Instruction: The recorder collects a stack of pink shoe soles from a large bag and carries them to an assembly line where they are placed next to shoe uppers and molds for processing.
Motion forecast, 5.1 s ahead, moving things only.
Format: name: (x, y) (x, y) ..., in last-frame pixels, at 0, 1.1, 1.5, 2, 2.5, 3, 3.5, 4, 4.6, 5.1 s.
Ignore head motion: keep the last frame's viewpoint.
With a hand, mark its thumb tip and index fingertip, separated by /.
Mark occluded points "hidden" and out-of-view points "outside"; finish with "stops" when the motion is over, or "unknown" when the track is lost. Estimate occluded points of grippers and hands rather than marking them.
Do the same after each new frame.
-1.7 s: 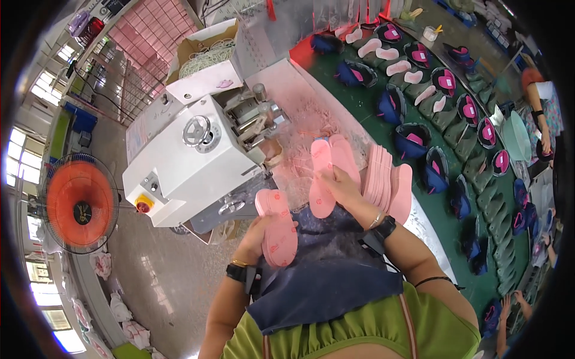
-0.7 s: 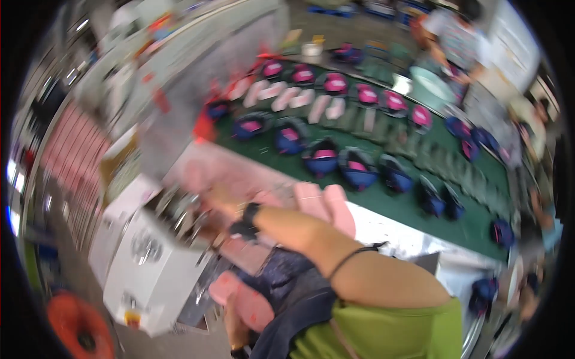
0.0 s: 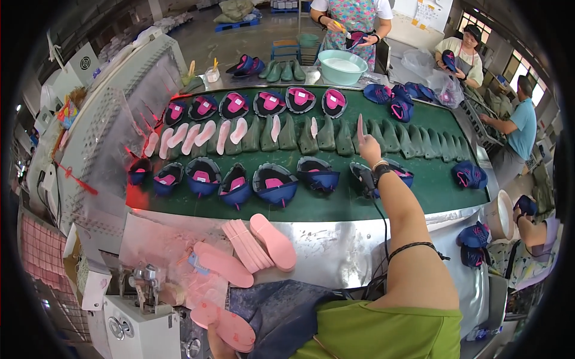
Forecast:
stack of pink soles: (225, 325) (220, 341) (210, 339) (218, 338) (225, 331) (224, 317) (237, 351) (228, 349) (232, 334) (235, 336)
pink sole: (361, 129) (340, 133) stops
pink sole: hidden (173, 276) (166, 274) (170, 199) (253, 129) (245, 128) stops
pink sole: hidden hidden hidden hidden hidden hidden (166, 271) (156, 255) (342, 140) (375, 140)
left hand: (216, 322)/(221, 313) (204, 337)/(213, 327) (198, 338)/(205, 329) (206, 335)/(209, 327) (215, 329)/(223, 325) (217, 317)/(219, 311) (218, 348)/(232, 337) (211, 350)/(223, 338) (217, 330)/(235, 324) (225, 331)/(234, 324)
right hand: (358, 144)/(360, 138) (175, 267)/(167, 259) (169, 247)/(161, 236) (178, 203)/(181, 205) (253, 144)/(255, 137) (223, 302)/(225, 297) (170, 264)/(172, 260) (164, 269)/(166, 261) (334, 155)/(341, 146) (348, 146)/(347, 138)

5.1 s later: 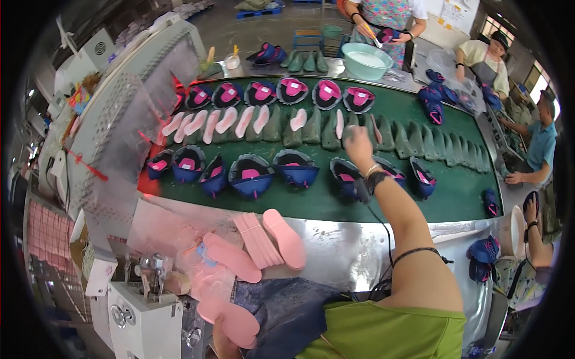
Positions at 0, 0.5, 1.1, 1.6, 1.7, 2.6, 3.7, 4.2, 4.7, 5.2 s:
stack of pink soles: (229, 320) (214, 315) (224, 330) (224, 330) (223, 326) (225, 316) (126, 297) (127, 284) (119, 270) (195, 295)
pink sole: hidden hidden (164, 246) (148, 231) (157, 214) (281, 114) stops
pink sole: hidden hidden hidden hidden hidden hidden (166, 248) (264, 135) (320, 119) (277, 134)
left hand: (220, 315)/(229, 309) (205, 309)/(210, 302) (208, 326)/(222, 317) (210, 327)/(219, 322) (209, 322)/(220, 316) (218, 314)/(223, 309) (109, 288)/(129, 289) (108, 265)/(127, 271) (102, 267)/(117, 268) (185, 302)/(190, 294)
right hand: (350, 138)/(350, 129) (210, 307)/(210, 301) (176, 247)/(172, 236) (158, 246)/(161, 245) (165, 224)/(168, 223) (210, 257)/(211, 251) (177, 248)/(184, 242) (267, 151)/(271, 153) (322, 136)/(325, 128) (215, 176)/(214, 172)

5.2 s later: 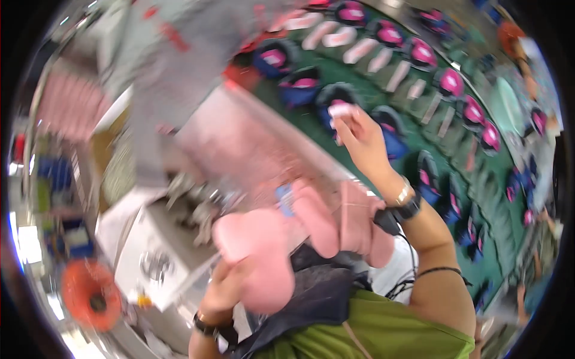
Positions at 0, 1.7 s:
stack of pink soles: (257, 258) (232, 320)
left hand: (243, 265)/(249, 254) (228, 301)/(242, 290)
right hand: (337, 124)/(334, 118) (249, 162)/(251, 159)

